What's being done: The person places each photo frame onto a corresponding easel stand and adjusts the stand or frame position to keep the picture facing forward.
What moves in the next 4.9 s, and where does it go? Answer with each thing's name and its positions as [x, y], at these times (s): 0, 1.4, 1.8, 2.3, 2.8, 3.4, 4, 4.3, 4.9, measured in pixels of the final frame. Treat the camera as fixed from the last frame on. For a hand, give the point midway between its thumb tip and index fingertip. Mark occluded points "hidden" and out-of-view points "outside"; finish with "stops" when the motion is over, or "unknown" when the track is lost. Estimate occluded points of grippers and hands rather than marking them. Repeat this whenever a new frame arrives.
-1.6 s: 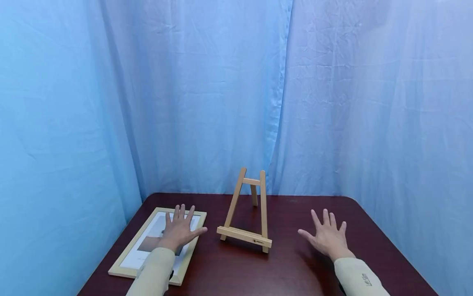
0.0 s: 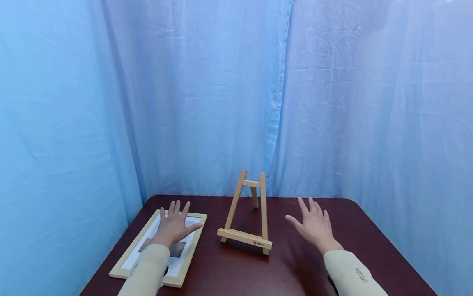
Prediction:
right hand: [296, 206] [274, 199] [267, 200] [257, 201] [246, 205] [237, 211] [223, 222] [218, 227] [210, 238]

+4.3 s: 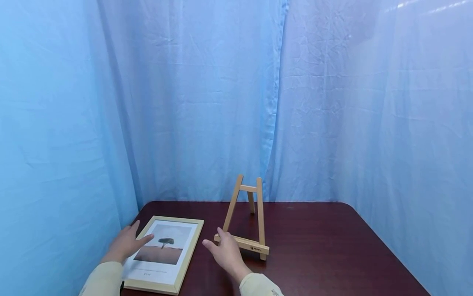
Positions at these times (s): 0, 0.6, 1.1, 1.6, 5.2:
wooden photo frame with tree picture: [160, 252] [160, 252] [160, 252] [160, 252] [164, 243]
left hand: [151, 227] [144, 232] [140, 236] [139, 239] unknown
right hand: [215, 232] [207, 243] [203, 248] [201, 252] [194, 259]

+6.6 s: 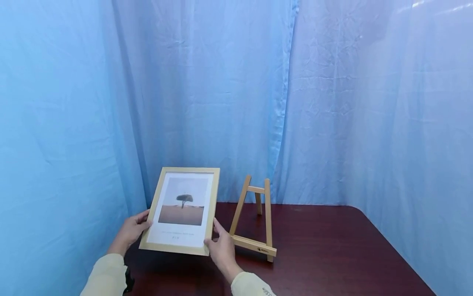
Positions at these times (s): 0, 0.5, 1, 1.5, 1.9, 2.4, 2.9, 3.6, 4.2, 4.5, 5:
wooden photo frame with tree picture: [182, 209] [186, 200] [193, 191] [200, 186] [206, 184] [214, 183] [222, 183] [232, 184] [238, 186] [242, 187] [247, 190]
left hand: [156, 214] [160, 207] [166, 198] [173, 192] [179, 189] [186, 188] [193, 188] [203, 188] [210, 189] [213, 190] [217, 192]
right hand: [214, 227] [219, 218] [228, 211] [235, 206] [241, 205] [249, 204] [257, 205] [266, 207] [272, 209] [276, 210] [280, 212]

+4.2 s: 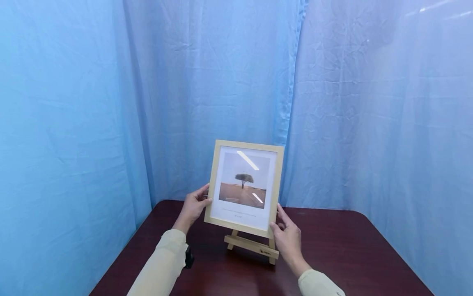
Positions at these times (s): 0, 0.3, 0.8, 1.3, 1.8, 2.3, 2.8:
wooden photo frame with tree picture: [244, 187] [247, 189] [252, 192] [254, 194] [257, 199] [257, 202] [259, 205]
left hand: [215, 190] [218, 191] [222, 194] [225, 196] [228, 200] [229, 203] [230, 205]
right hand: [278, 212] [282, 213] [286, 215] [288, 217] [290, 221] [290, 225] [290, 228]

